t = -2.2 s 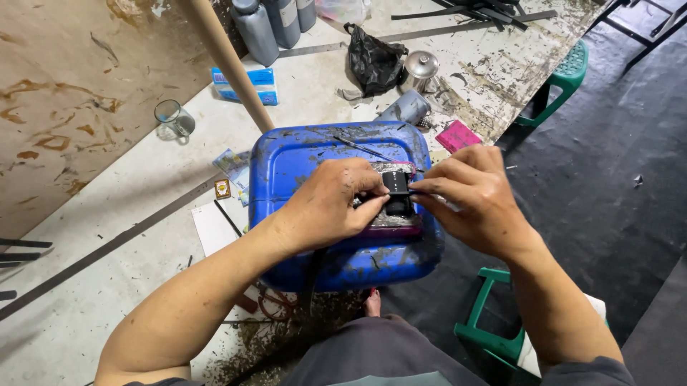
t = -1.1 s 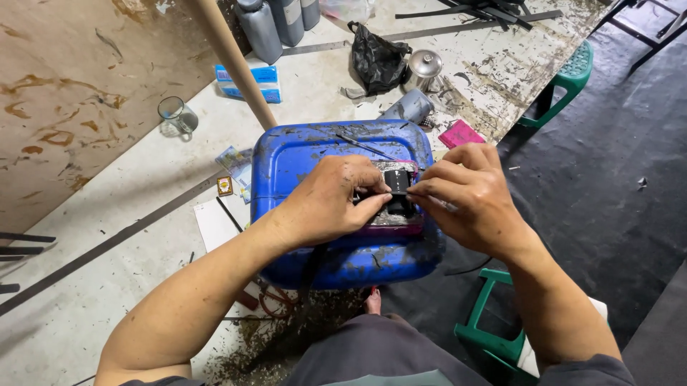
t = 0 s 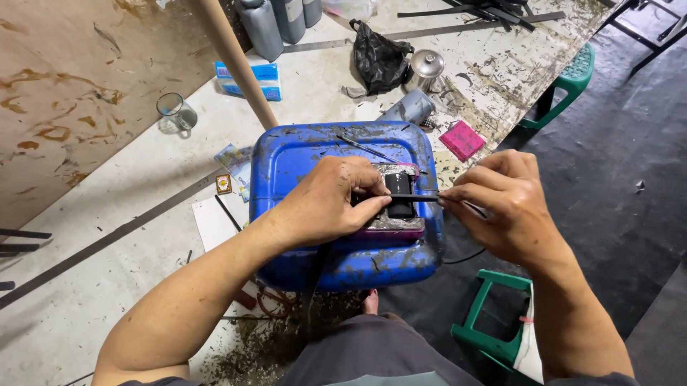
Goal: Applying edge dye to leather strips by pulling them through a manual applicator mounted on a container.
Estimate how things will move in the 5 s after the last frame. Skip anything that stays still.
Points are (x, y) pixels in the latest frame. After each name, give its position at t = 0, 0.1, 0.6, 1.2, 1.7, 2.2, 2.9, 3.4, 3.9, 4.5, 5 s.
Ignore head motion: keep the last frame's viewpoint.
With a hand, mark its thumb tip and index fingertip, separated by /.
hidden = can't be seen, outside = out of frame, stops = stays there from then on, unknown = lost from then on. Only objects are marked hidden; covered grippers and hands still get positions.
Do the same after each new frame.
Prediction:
black leather strip: (412, 197) (411, 195) (409, 195) (399, 194) (399, 195) (401, 196) (412, 195) (404, 195) (400, 196) (402, 198) (407, 198)
right hand: (439, 201)/(444, 198) (438, 200)/(440, 197) (432, 200)/(435, 193) (408, 193)/(413, 194) (405, 197)/(413, 198) (410, 198)/(417, 197) (437, 198)/(441, 196) (419, 204)/(420, 192) (412, 197)/(415, 195) (416, 197)/(424, 201) (426, 196)/(432, 202)

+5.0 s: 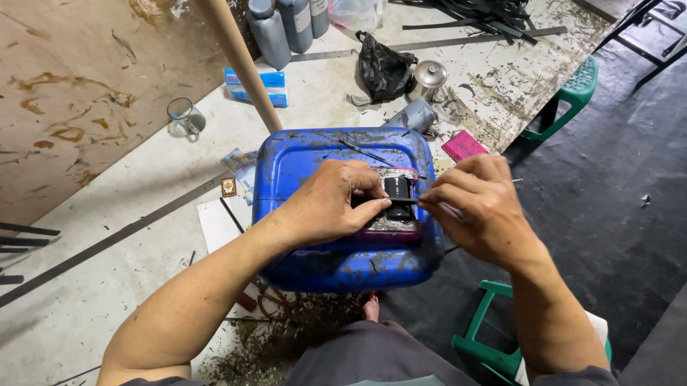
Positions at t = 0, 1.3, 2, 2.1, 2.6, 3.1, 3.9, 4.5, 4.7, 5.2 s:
black leather strip: (405, 200) (402, 201) (418, 202) (421, 204) (442, 204) (438, 203) (434, 202) (432, 205) (454, 207) (445, 242)
left hand: (384, 203)/(383, 206) (385, 205)/(382, 208) (401, 205)/(391, 208) (406, 205)/(393, 209) (411, 214)/(410, 203) (412, 197)/(421, 195) (415, 201)/(426, 188) (416, 202)/(426, 186) (435, 203)/(444, 184) (444, 247)/(435, 258)
right hand: (423, 199)/(429, 206) (421, 201)/(425, 206) (434, 200)/(438, 211) (438, 203)/(442, 212) (450, 202)/(471, 213) (452, 196)/(468, 209) (448, 187)/(468, 216) (448, 192)/(465, 226) (472, 200)/(493, 236) (459, 260)/(462, 274)

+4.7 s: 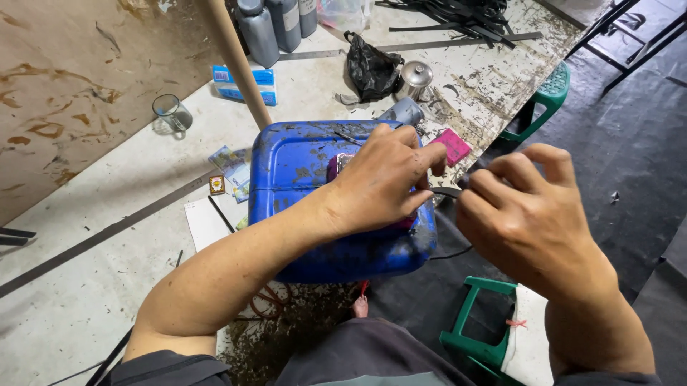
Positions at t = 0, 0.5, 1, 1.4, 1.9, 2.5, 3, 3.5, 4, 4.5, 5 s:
black leather strip: (447, 192) (440, 223) (423, 254) (413, 283) (419, 329) outside outside outside outside outside outside
left hand: (428, 190)/(436, 171) (439, 228)/(430, 239) (420, 259)/(415, 270) (407, 288)/(401, 301) (405, 347)/(417, 358) outside outside outside outside outside outside
right hand: (464, 183)/(485, 216) (453, 241)/(456, 253) (430, 277)/(436, 284) (419, 301)/(440, 303) (439, 327)/(451, 338) outside outside outside outside outside outside

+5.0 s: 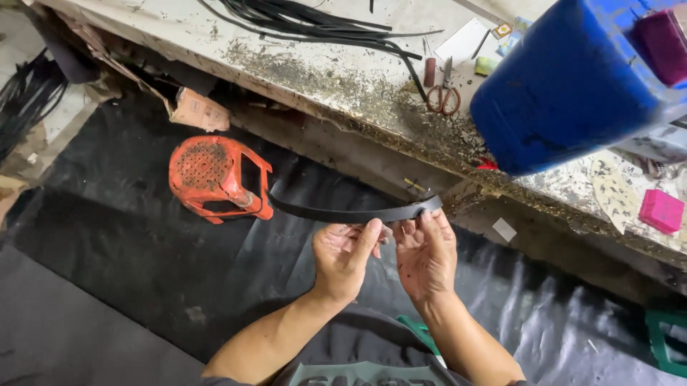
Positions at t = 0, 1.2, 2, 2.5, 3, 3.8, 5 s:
black leather strip: (390, 214) (363, 330) outside outside outside outside outside
left hand: (381, 224)/(383, 226) (352, 344)/(355, 352) outside outside outside outside outside
right hand: (424, 210)/(423, 215) (405, 325)/(403, 328) outside outside outside outside outside

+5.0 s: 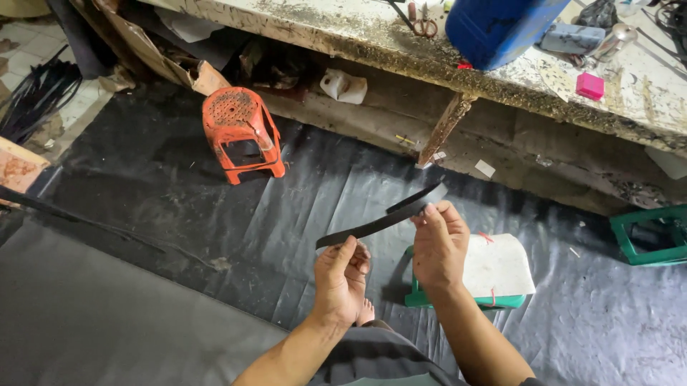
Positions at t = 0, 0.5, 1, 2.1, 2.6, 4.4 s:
black leather strip: (386, 221) (389, 234) (396, 242) (422, 241) (470, 211) outside
left hand: (354, 239)/(357, 249) (356, 251)/(366, 257) (350, 260)/(356, 266) (374, 270)/(364, 282) (484, 248)/(455, 247) unknown
right hand: (429, 208)/(428, 216) (416, 230)/(415, 239) (411, 243)/(413, 254) (462, 212)/(464, 226) (449, 232)/(453, 260) unknown

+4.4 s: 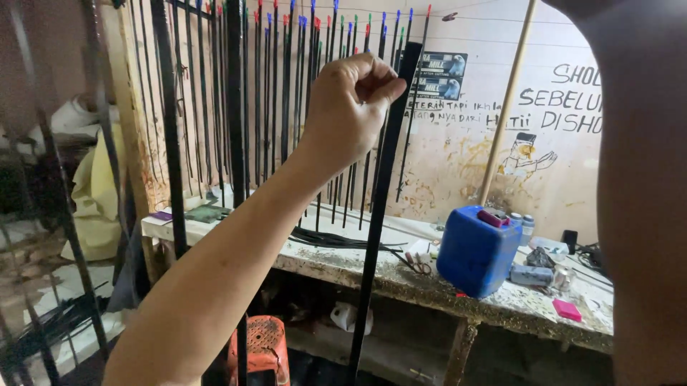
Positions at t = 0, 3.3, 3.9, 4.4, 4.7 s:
left hand: (401, 93)/(396, 97) (420, 201)/(419, 140) (555, 377)/(547, 354) (484, 313)/(483, 323) (456, 279)/(456, 287)

